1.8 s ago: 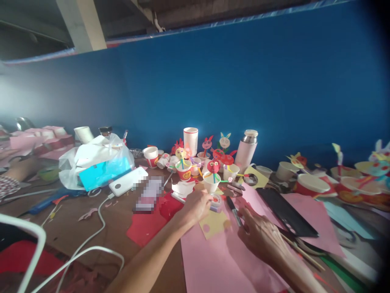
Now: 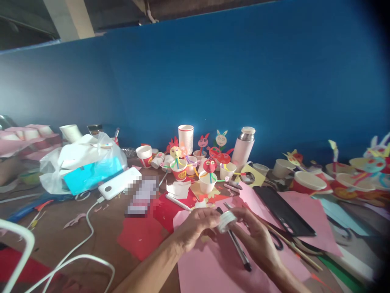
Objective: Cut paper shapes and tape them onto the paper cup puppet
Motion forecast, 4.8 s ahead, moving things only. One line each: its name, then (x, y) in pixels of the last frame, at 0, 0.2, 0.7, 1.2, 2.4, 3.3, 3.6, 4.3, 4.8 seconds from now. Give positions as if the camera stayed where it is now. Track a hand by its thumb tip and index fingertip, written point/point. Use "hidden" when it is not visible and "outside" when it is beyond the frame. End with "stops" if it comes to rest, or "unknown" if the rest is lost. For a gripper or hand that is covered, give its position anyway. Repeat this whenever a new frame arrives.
clear tape roll: (227, 221) (224, 221) (225, 224) (221, 221) (206, 197) (212, 205) (211, 201) (212, 204) (213, 204)
left hand: (221, 220)/(226, 223) (222, 222)/(225, 226) (218, 225)/(228, 227) (213, 214)/(222, 212) (200, 188)/(209, 195) (213, 197)/(211, 208) (206, 198)/(210, 201) (204, 203)/(213, 202) (203, 203)/(214, 203)
right hand: (231, 222)/(229, 215) (230, 224)/(229, 219) (230, 224)/(229, 220) (228, 225)/(225, 221) (214, 200)/(209, 200) (216, 198)/(213, 206) (212, 202)/(210, 201) stops

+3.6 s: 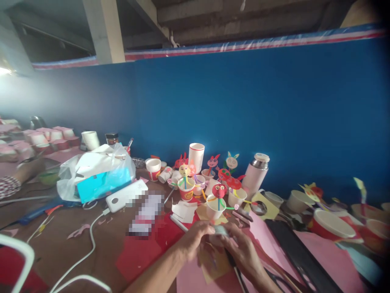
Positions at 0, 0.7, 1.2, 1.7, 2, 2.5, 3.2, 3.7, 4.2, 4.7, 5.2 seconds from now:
left hand: (215, 230)/(219, 233) (212, 235)/(222, 236) (211, 235)/(223, 237) (212, 241)/(222, 240) (214, 239)/(225, 239) (212, 235)/(222, 236) (211, 218)/(218, 226) (218, 225)/(221, 232) (208, 216)/(224, 232) (223, 236)/(221, 238) (210, 232)/(220, 234)
right hand: (221, 236)/(218, 232) (224, 235)/(219, 235) (224, 235)/(220, 236) (224, 238)/(220, 238) (226, 235)/(221, 233) (225, 232)/(219, 229) (228, 235)/(223, 233) (225, 232)/(226, 239) (222, 237)/(220, 234) (226, 231)/(225, 237) (228, 232)/(221, 225)

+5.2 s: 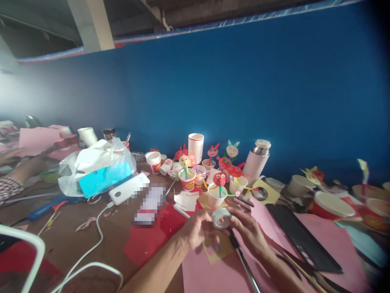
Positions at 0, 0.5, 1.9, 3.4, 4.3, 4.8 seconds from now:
left hand: (212, 219)/(222, 220) (217, 219)/(223, 222) (215, 221)/(220, 222) (219, 222)/(226, 226) (224, 224)/(228, 224) (223, 236)/(226, 228)
right hand: (229, 218)/(223, 211) (226, 220)/(220, 208) (226, 218)/(220, 211) (227, 218)/(221, 212) (232, 218)/(226, 211) (230, 227)/(226, 224)

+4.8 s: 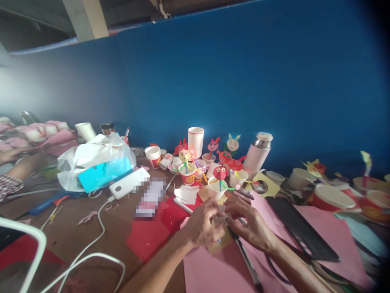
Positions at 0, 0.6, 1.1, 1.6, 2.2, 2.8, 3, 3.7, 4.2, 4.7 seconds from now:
left hand: (222, 228)/(225, 221) (222, 230)/(224, 222) (222, 228)/(225, 220) (222, 220)/(225, 216) (213, 217)/(219, 216) (217, 219)/(216, 220) (215, 220)/(218, 217) (218, 219)/(220, 218) (219, 216)/(221, 214) (216, 215)/(216, 218)
right hand: (230, 219)/(226, 216) (231, 221)/(227, 221) (231, 218)/(224, 216) (228, 217)/(224, 211) (231, 220)/(228, 216) (226, 221)/(219, 211) (225, 218)/(221, 214) (226, 216)/(222, 208) (228, 211)/(223, 206) (224, 218)/(220, 212)

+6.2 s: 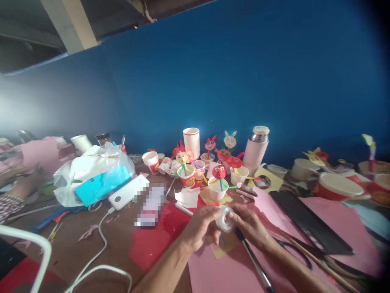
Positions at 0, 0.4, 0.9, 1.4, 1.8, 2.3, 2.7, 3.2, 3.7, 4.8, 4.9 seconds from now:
left hand: (220, 209)/(225, 220) (228, 223)/(226, 205) (215, 207)/(218, 208) (220, 219)/(223, 219) (219, 224)/(221, 223) (218, 225)/(224, 229) (217, 228)/(223, 229) (223, 219)/(228, 223) (219, 224)/(224, 224) (217, 221)/(224, 217) (217, 223)/(223, 220)
right hand: (228, 213)/(220, 212) (227, 211)/(224, 218) (233, 211)/(222, 208) (228, 220)/(221, 216) (225, 227)/(222, 222) (227, 227)/(225, 223) (224, 229)/(222, 224) (227, 222)/(226, 221) (227, 227)/(226, 223) (229, 222)/(227, 217) (229, 222)/(226, 218)

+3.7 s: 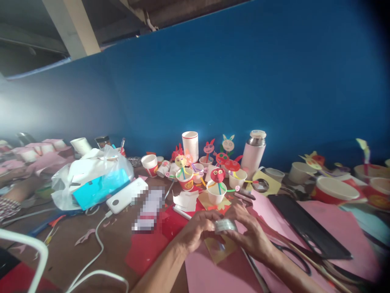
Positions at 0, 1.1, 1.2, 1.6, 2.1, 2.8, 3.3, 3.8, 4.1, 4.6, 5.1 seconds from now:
clear tape roll: (225, 226) (222, 221) (223, 221) (225, 228) (223, 231) (223, 230) (223, 231) (222, 230) (226, 226) (228, 236) (229, 235)
left hand: (217, 228)/(222, 228) (215, 225)/(222, 221) (215, 227)/(221, 224) (220, 230)/(222, 230) (215, 232)/(218, 231) (218, 230)/(221, 230) (213, 230)/(221, 231) (216, 231)/(221, 230) (217, 217)/(222, 214) (220, 222)/(229, 223) (217, 222)/(223, 224)
right hand: (225, 231)/(224, 227) (227, 226)/(225, 221) (227, 226)/(224, 222) (223, 230)/(221, 228) (222, 233)/(219, 230) (223, 233)/(218, 229) (224, 233)/(219, 229) (224, 232)/(219, 227) (228, 223)/(228, 226) (227, 230)/(229, 234) (230, 228)/(227, 235)

